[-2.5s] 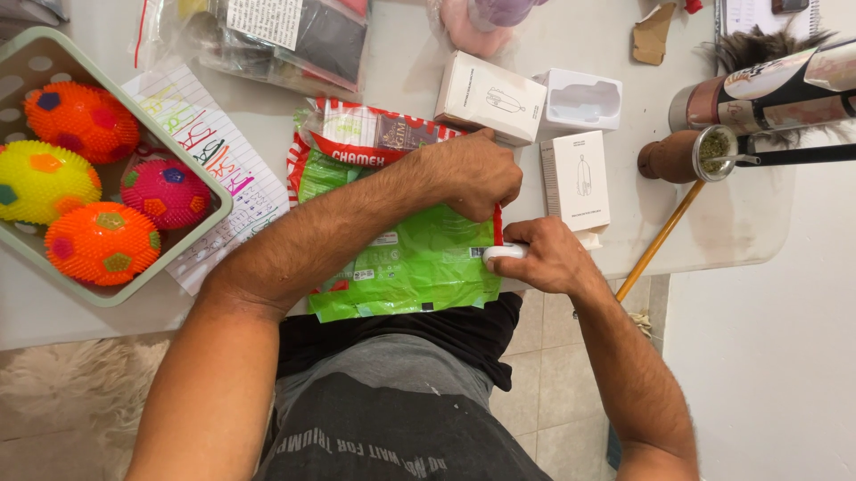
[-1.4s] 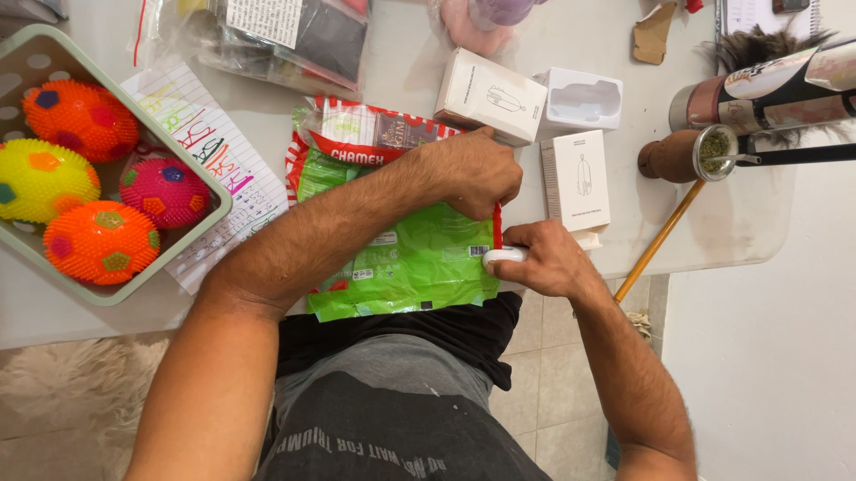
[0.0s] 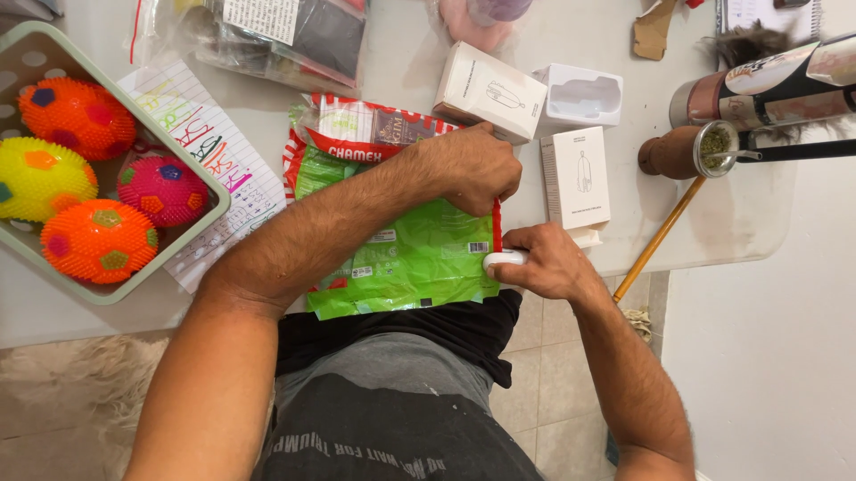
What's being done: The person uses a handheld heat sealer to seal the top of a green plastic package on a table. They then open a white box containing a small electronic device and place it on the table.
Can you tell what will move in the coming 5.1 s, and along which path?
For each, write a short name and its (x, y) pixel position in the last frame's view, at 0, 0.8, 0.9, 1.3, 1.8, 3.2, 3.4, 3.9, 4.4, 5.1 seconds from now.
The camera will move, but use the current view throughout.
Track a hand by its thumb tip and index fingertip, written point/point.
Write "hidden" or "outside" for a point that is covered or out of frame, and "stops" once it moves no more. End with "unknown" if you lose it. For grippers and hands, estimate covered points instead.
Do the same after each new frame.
green and red plastic package: (397, 223) (397, 222) (397, 222) (396, 222) (397, 222) (396, 223) (397, 223) (396, 223) (400, 216) (432, 225)
white handheld heat sealer: (507, 259) (508, 265) (508, 266) (508, 269) (510, 271) (509, 284) (510, 285) (509, 291) (530, 318) (626, 220)
left hand: (487, 204)/(498, 200) (487, 202)/(497, 199) (487, 201)/(497, 198) (487, 200)/(497, 199) (487, 200)/(498, 198) (489, 201)/(499, 197) (488, 201)/(498, 197) (488, 200)/(498, 196) (483, 182)/(493, 182) (508, 137)/(502, 137)
right hand: (498, 268)/(501, 264) (498, 275)/(502, 271) (498, 275)/(501, 271) (500, 278)/(502, 272) (500, 281)/(502, 274) (496, 294)/(500, 286) (497, 295)/(501, 287) (500, 302)/(502, 293) (523, 330)/(512, 311) (618, 227)/(651, 215)

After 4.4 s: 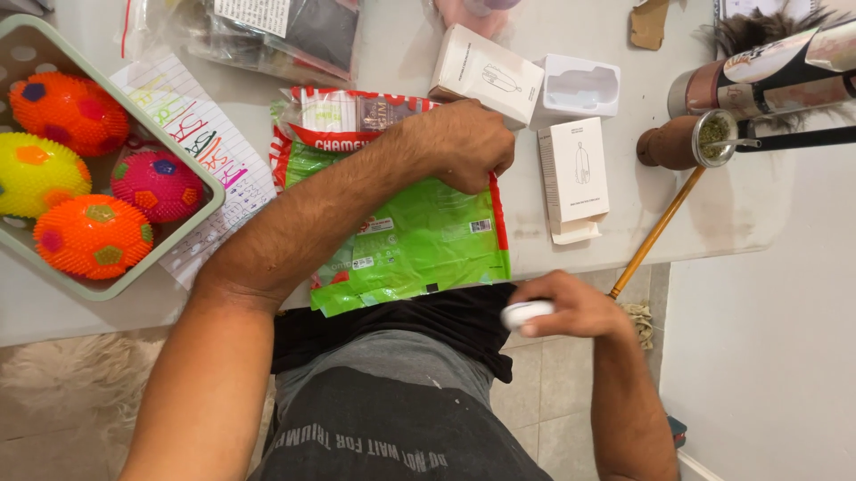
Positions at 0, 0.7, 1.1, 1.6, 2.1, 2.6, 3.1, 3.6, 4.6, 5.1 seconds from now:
green and red plastic package: (396, 214) (427, 222) (462, 187) (472, 152) (501, 205) (489, 206) (507, 176) (416, 238) (503, 184) (512, 191)
white handheld heat sealer: (528, 314) (622, 213) (623, 225) stops
left hand: (479, 178)/(489, 178) (503, 132)/(497, 133) (507, 62)/(499, 59) (481, 6)/(470, 17) (512, 67)/(515, 70) (514, 69)/(509, 77) (518, 38)/(521, 20) (516, 240)/(457, 244) (516, 268)/(542, 236) (548, 253)/(543, 250)
right hand: (520, 326)/(510, 307) (616, 222)/(649, 209) (558, 244)/(567, 216) (547, 198)/(538, 202) (626, 116)/(619, 111) (601, 108)/(595, 118) (568, 204)/(578, 174) (473, 240)/(477, 220) (561, 258)/(555, 239) (580, 224)/(582, 210)

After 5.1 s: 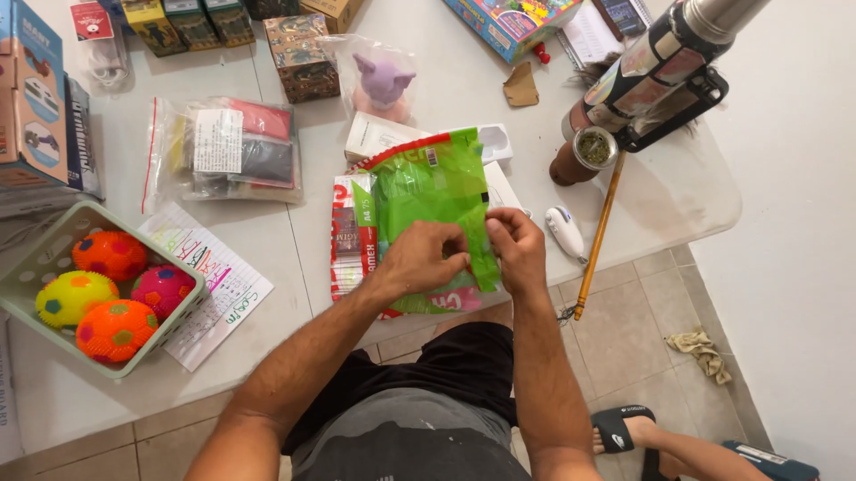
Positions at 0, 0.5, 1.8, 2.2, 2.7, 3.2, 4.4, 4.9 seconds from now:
green and red plastic package: (421, 216) (412, 233) (416, 236) (418, 239) (423, 237) (422, 234) (423, 232) (422, 226)
left hand: (466, 256)/(464, 256) (466, 211)/(467, 218) (469, 214)/(461, 216) (463, 210)/(453, 213) (461, 213)/(461, 195) (469, 249)/(477, 238) (484, 257)/(467, 188) (478, 249)/(463, 179)
right hand: (486, 228)/(485, 217) (471, 236)/(468, 222) (459, 213)/(471, 196) (454, 218)/(474, 195) (480, 227)/(498, 207) (487, 250)/(499, 226) (493, 252)/(519, 249) (494, 249)/(521, 248)

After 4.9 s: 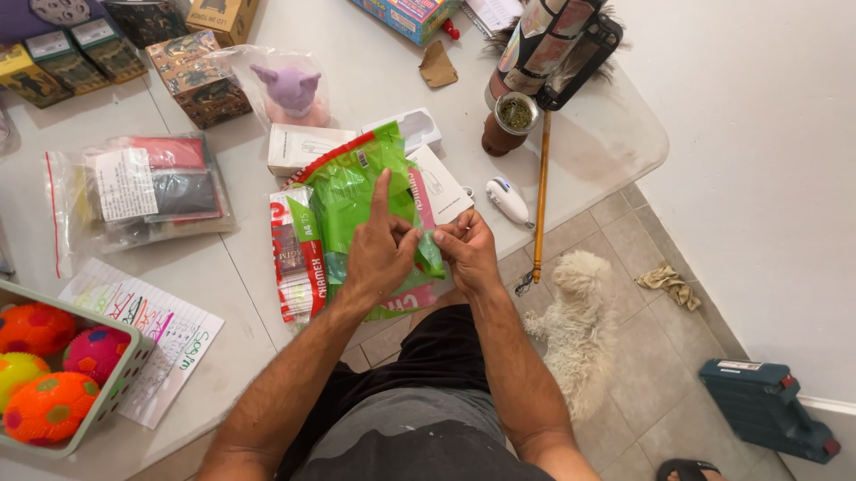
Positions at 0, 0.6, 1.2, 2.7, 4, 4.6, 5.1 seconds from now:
green and red plastic package: (358, 224) (358, 221) (354, 221) (370, 267) (373, 265) (360, 259) (361, 258)
white handheld heat sealer: (507, 199) (507, 199) (507, 199) (507, 199) (507, 199) (489, 199) (502, 191)
left hand: (416, 235)/(383, 169) (418, 233)/(392, 166) (412, 230)/(396, 168) (378, 165)/(383, 177) (362, 197)/(367, 188) (367, 201)/(370, 177) (360, 217)/(374, 195)
right hand: (437, 231)/(464, 224) (438, 229)/(466, 223) (438, 230)/(466, 222) (402, 176)/(405, 186) (411, 179)/(416, 188) (481, 215)/(499, 179) (483, 203)/(507, 179)

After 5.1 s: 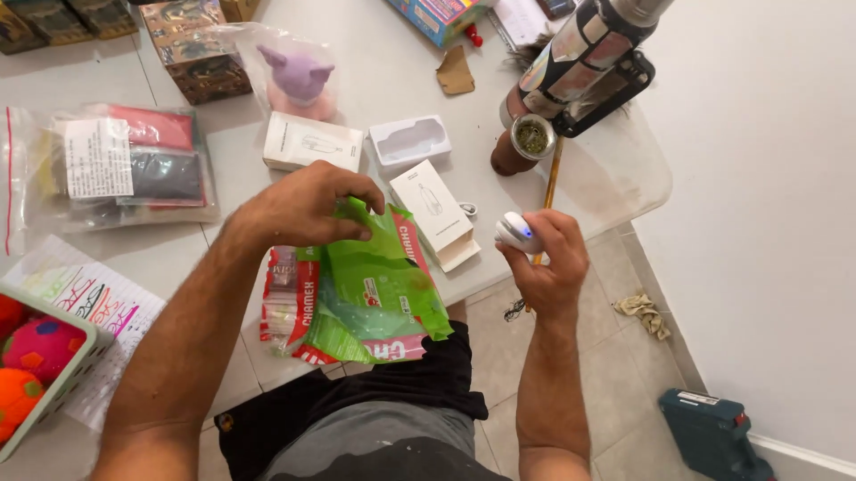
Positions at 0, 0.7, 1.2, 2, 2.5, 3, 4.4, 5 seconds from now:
green and red plastic package: (361, 283) (365, 290) (347, 299) (362, 291) (365, 283) (367, 267) (367, 247) (341, 196)
white handheld heat sealer: (520, 234) (531, 268) (469, 280) (459, 259) (463, 265) (470, 277) (488, 259) (474, 267)
left hand: (365, 239)/(382, 217) (358, 243)/(367, 223) (359, 245)/(384, 203) (397, 226)/(406, 216) (385, 221)/(417, 185) (420, 259)/(430, 258) (418, 210)/(430, 204) (405, 278)/(399, 263)
right hand: (495, 239)/(525, 219) (513, 264)/(536, 251) (446, 295)/(467, 253) (440, 275)/(461, 245) (430, 284)/(451, 263) (436, 279)/(456, 268) (455, 268)/(476, 258) (438, 264)/(455, 255)

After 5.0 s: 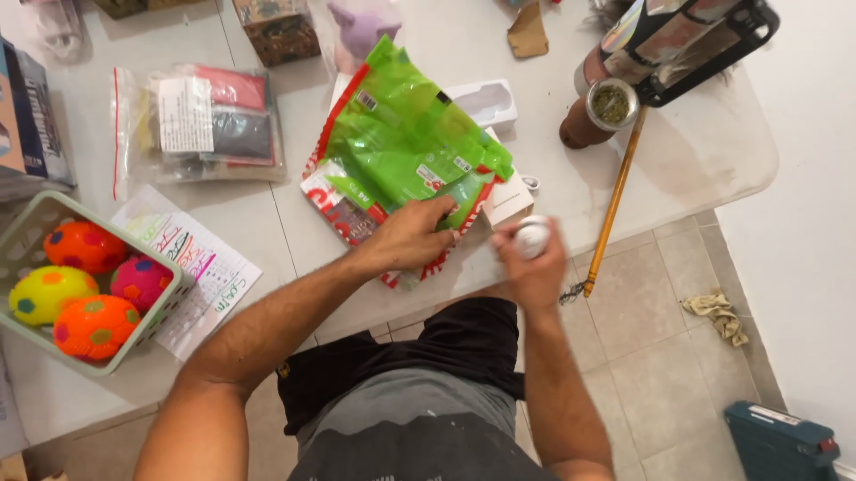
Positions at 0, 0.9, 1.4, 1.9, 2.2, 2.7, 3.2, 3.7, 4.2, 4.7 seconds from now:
green and red plastic package: (399, 158) (367, 185) (359, 182) (357, 179) (357, 180) (355, 181) (356, 181) (354, 176) (358, 176) (361, 175)
white handheld heat sealer: (531, 238) (482, 226) (472, 217) (463, 217) (460, 212) (456, 215) (478, 208) (478, 218) (465, 219) (451, 218)
white product box with open flap: (507, 195) (507, 195) (507, 195) (507, 195) (507, 195) (507, 195) (491, 163) stops
left hand: (457, 246)/(453, 230) (443, 207)/(450, 198) (440, 205)/(441, 194) (439, 201)/(445, 198) (437, 201)/(443, 198) (440, 198)/(441, 195) (445, 199)/(444, 197) (446, 194)/(437, 188) (450, 204)/(445, 200) (455, 207)/(449, 201)
right hand: (493, 233)/(512, 225) (453, 233)/(474, 217) (445, 227)/(461, 212) (445, 228)/(470, 201) (443, 222)/(466, 200) (438, 228)/(463, 201) (445, 207)/(464, 199) (443, 228)/(470, 213) (443, 232)/(468, 204) (441, 227)/(462, 212)

